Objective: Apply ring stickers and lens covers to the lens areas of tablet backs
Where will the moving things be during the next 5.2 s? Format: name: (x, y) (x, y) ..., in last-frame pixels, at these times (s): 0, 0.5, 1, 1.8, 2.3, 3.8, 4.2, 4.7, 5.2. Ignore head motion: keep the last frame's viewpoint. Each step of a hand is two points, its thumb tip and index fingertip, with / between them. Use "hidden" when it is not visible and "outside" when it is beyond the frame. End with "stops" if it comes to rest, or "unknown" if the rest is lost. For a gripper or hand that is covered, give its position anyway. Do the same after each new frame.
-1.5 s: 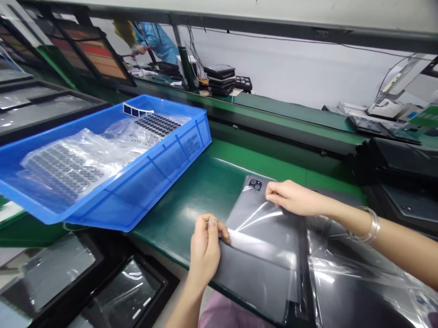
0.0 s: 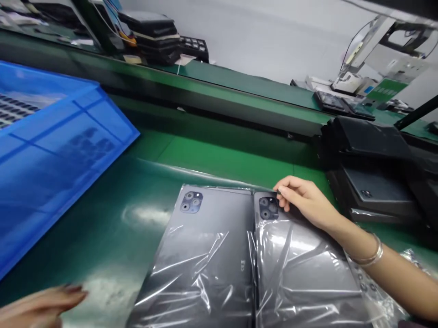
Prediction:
small round black lens cover: hidden hidden (263, 215) (266, 218) (273, 207) stops
right hand: (279, 189)/(276, 195) (283, 206)/(284, 209) (270, 217)/(261, 216) (264, 217)/(263, 225) (282, 202)/(276, 204) (292, 229)/(288, 235) (267, 215)/(257, 214) (253, 221)/(242, 213) (254, 222)/(248, 214)

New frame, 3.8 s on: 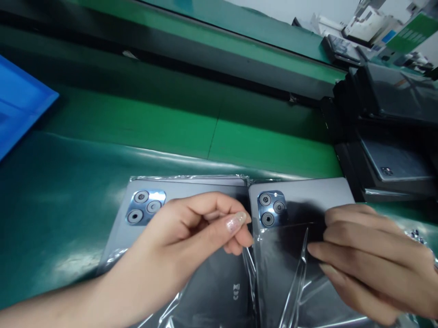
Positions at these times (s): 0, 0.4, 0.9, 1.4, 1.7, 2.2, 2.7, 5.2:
small round black lens cover: hidden hidden (191, 258) hidden (268, 239) (259, 224) (262, 221) (264, 217)
left hand: (249, 221)/(254, 237) (251, 234)/(253, 250) (227, 234)/(226, 266) (230, 236)/(233, 264) (225, 222)/(232, 239) (227, 215)/(233, 244) (221, 217)/(230, 223) unknown
right hand: (318, 256)/(310, 262) (285, 262)/(260, 255) (251, 263)/(228, 250) (254, 267)/(241, 249) (295, 241)/(282, 238) (290, 247)/(269, 225) (300, 249)/(272, 228) (298, 235)/(277, 228)

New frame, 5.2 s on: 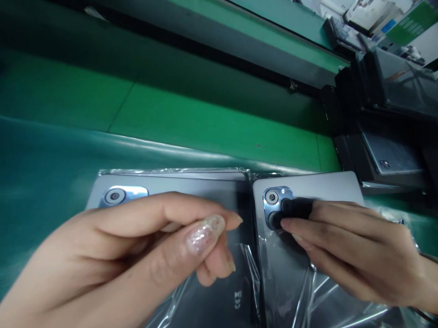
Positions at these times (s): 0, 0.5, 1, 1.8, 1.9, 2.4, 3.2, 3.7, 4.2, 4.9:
small round black lens cover: hidden hidden hidden (225, 226) (214, 225) hidden (118, 222) (114, 227) (95, 233) hidden
right hand: (314, 240)/(286, 231) (312, 247)/(282, 231) (358, 226)/(332, 187) (238, 226)/(235, 244) (225, 227)/(220, 241) unknown

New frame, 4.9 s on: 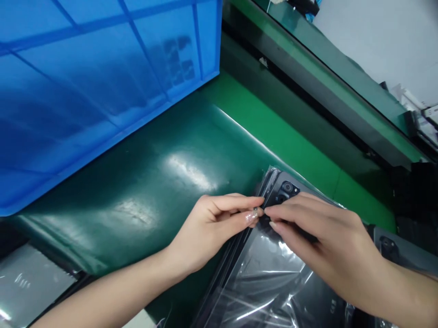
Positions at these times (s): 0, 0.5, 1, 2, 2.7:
small round black lens cover: (261, 210) (257, 211) (262, 212) (281, 199) (282, 198)
right hand: (278, 225)/(262, 225) (269, 217)/(266, 230) (281, 219)/(273, 230) (300, 215)/(283, 203) (299, 216)/(283, 200)

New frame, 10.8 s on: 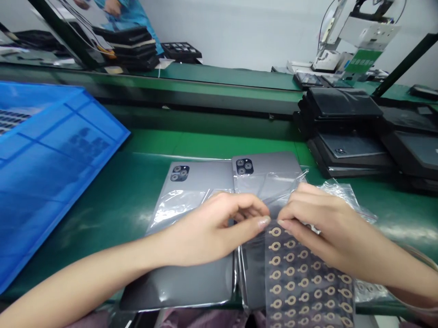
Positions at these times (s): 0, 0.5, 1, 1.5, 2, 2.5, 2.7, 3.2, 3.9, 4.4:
sheet of ring stickers: (308, 278) (281, 321) (309, 281) (300, 285) (299, 283) (291, 286) (303, 279) (289, 286) (288, 292) (292, 283)
left hand: (270, 223)/(272, 225) (272, 323)/(246, 302) (217, 273)/(214, 299) (277, 238)/(273, 254) (270, 239)/(261, 265) (277, 243)/(275, 263) (249, 227)/(251, 250) (271, 249)/(283, 262) (276, 262)/(264, 277) (279, 253)/(267, 259)
right hand: (283, 221)/(285, 237) (300, 298)/outside (333, 243)/(338, 262) (307, 247)/(308, 257) (313, 245)/(314, 257) (299, 252)/(298, 264) (314, 244)/(313, 259) (306, 254)/(299, 265) (294, 260)/(285, 268) (301, 251)/(297, 264)

